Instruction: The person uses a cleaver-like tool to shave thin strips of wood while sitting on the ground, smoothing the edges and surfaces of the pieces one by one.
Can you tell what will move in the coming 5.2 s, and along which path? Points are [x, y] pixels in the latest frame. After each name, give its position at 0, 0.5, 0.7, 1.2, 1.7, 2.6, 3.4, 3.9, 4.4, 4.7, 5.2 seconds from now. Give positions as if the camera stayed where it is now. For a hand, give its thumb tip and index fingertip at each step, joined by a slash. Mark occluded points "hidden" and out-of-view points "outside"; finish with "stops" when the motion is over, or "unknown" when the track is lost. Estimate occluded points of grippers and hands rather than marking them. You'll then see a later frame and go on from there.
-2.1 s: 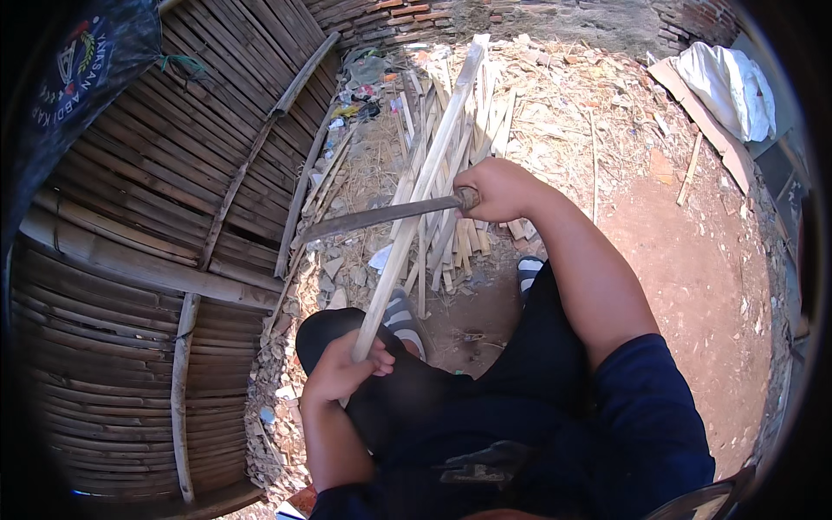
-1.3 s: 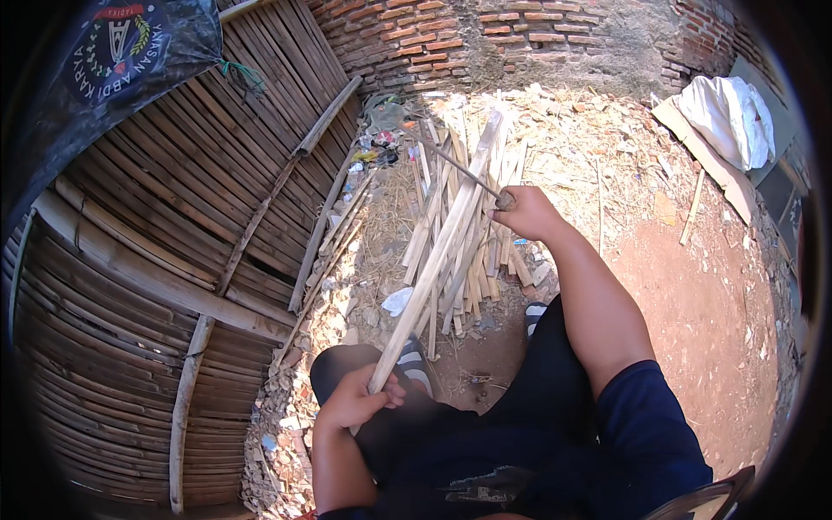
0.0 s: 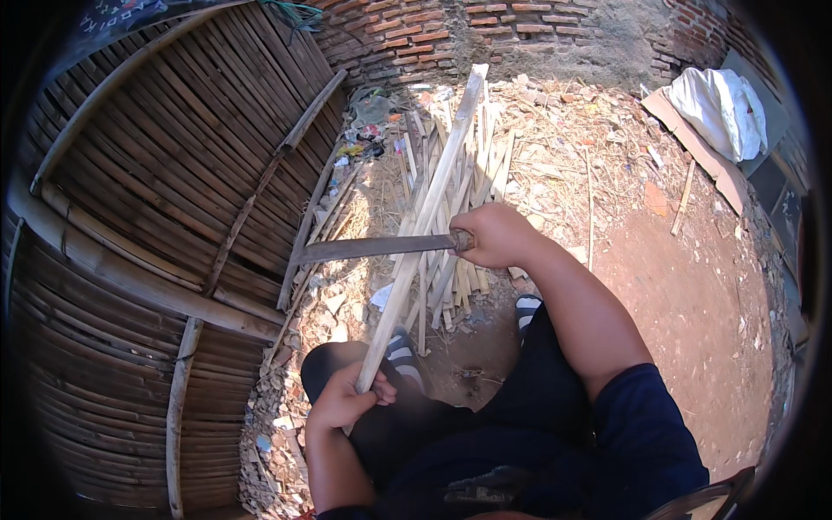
long cleaver-like machete: [387, 246] [415, 187] [407, 241] [394, 273] [394, 250] [387, 254] [430, 175] [420, 193] [393, 256] [392, 233] [419, 179]
long pale wood strip: [420, 234] [436, 239] [438, 244] [437, 237] [417, 233] [405, 242] [412, 247] [403, 246] [404, 246] [396, 242] [396, 242]
left hand: [373, 398]/[383, 379] [386, 395]/[388, 380] [387, 393]/[387, 377] [376, 381]/[384, 376] [361, 382]/[348, 357] [376, 418]/[390, 417] [382, 386]/[390, 386] [379, 384]/[388, 383] stops
right hand: [457, 254]/[463, 239] [471, 227]/[481, 212] [476, 245]/[480, 227] [463, 256]/[469, 239] [477, 238]/[474, 223] [471, 240]/[468, 226] [482, 216]/[490, 205] [476, 233]/[483, 220] [462, 265]/[463, 245] [458, 258]/[462, 240] [467, 228]/[474, 213]

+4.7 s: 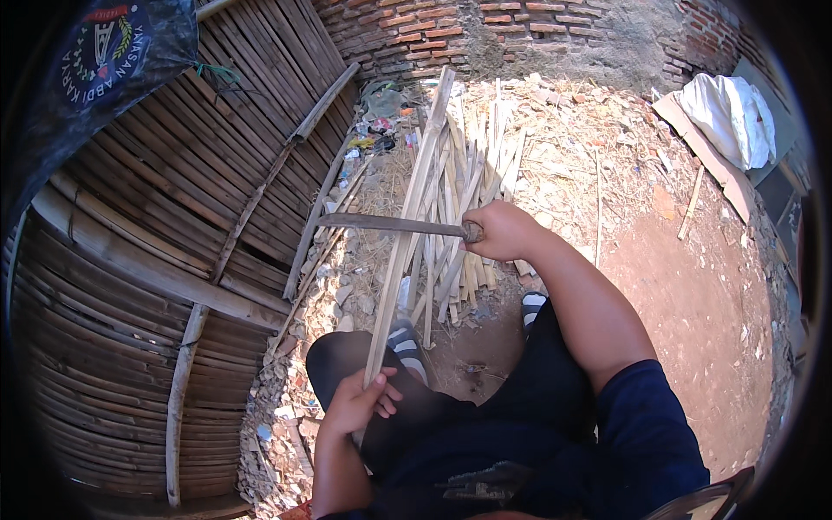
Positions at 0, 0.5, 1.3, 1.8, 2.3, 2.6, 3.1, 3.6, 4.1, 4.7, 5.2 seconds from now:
long cleaver-like machete: [400, 225] [429, 172] [394, 309] [389, 273] [408, 203] [405, 221] [398, 286] [394, 304] [399, 248] [401, 240] [428, 178]
right hand: [466, 252]/[470, 234] [475, 222]/[482, 208] [462, 278]/[464, 260] [462, 269]/[463, 249] [469, 241]/[473, 222] [475, 243]/[475, 224] [471, 278]/[467, 256] [464, 288]/[464, 267] [470, 261]/[474, 240] [468, 258]/[471, 236] [479, 225]/[486, 205]

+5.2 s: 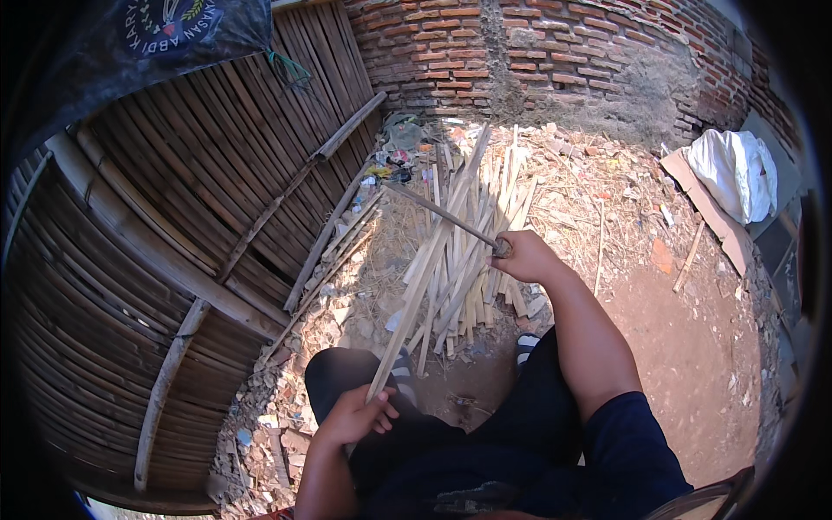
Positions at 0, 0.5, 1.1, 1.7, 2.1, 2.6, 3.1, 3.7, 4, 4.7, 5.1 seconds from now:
long cleaver-like machete: [447, 216] [475, 196] [470, 199] [452, 210] [416, 291] [411, 302] [410, 286] [409, 295] [454, 210] [437, 230] [462, 203]
right hand: [489, 265]/[497, 247] [499, 250]/[510, 242] [498, 249]/[508, 240] [493, 252]/[505, 239] [478, 290]/[485, 275] [479, 294]/[485, 278] [475, 290]/[484, 277] [473, 297]/[478, 280] [495, 254]/[507, 244] [486, 266]/[494, 251] [495, 253]/[505, 241]

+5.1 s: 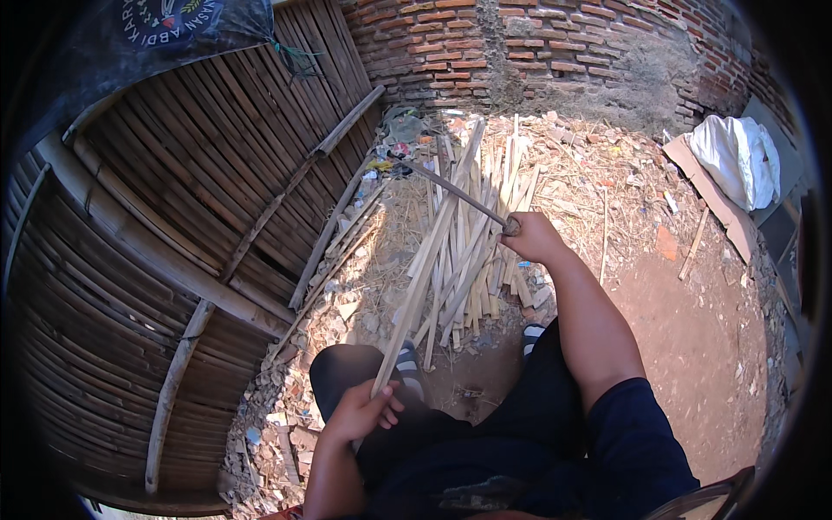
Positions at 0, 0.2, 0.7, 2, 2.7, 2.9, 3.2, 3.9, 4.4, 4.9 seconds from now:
long cleaver-like machete: [462, 195] [437, 224] [464, 194] [450, 205] [431, 238] [418, 292] [455, 203] [442, 221] [439, 227] [431, 245]
right hand: [497, 244]/[506, 231] [489, 261]/[495, 244] [497, 244]/[508, 230] [493, 252]/[502, 236] [485, 269]/[490, 253] [480, 288]/[483, 271] [496, 250]/[506, 235] [490, 258]/[502, 249] [488, 261]/[498, 250] [488, 269]/[498, 255]

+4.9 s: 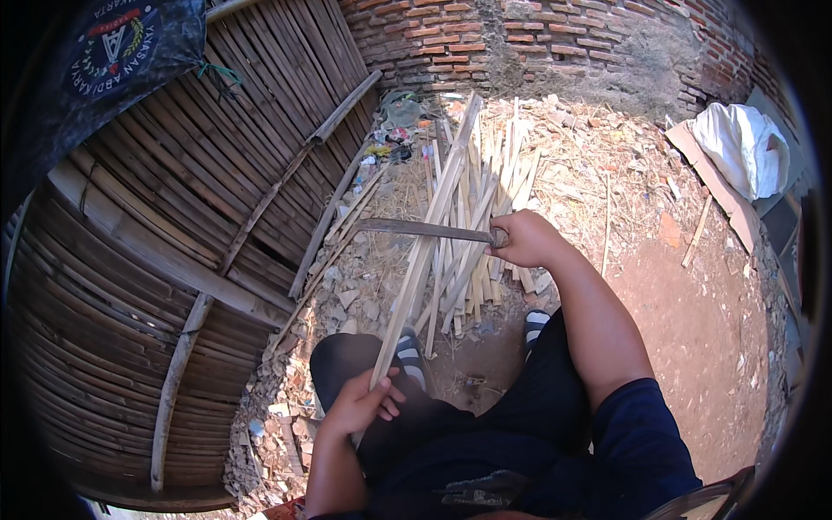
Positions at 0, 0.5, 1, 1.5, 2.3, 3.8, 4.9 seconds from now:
long cleaver-like machete: [432, 230] [443, 210] [448, 202] [439, 209] [441, 206] [442, 217] [435, 229]
right hand: [490, 254]/[500, 240] [497, 244]/[507, 228] [499, 238]/[509, 222] [490, 243]/[501, 230] [491, 246]/[501, 233] [494, 252]/[502, 236] [491, 255]/[500, 240]

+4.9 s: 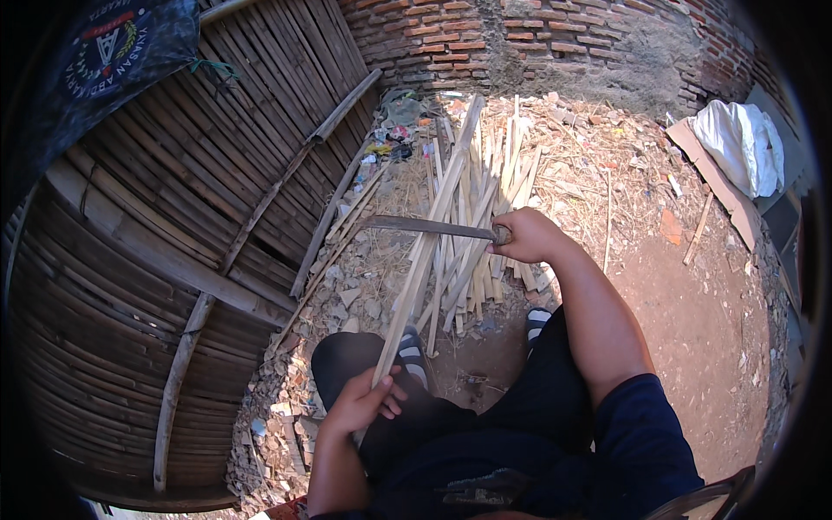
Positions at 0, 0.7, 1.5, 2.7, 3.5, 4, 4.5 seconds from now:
long cleaver-like machete: [435, 227] [432, 233] [433, 232] [419, 254] [449, 195] [450, 197] [444, 208]
right hand: [491, 254]/[500, 238] [489, 259]/[497, 242] [491, 260]/[497, 243] [483, 264]/[491, 247] [496, 238]/[507, 226] stops

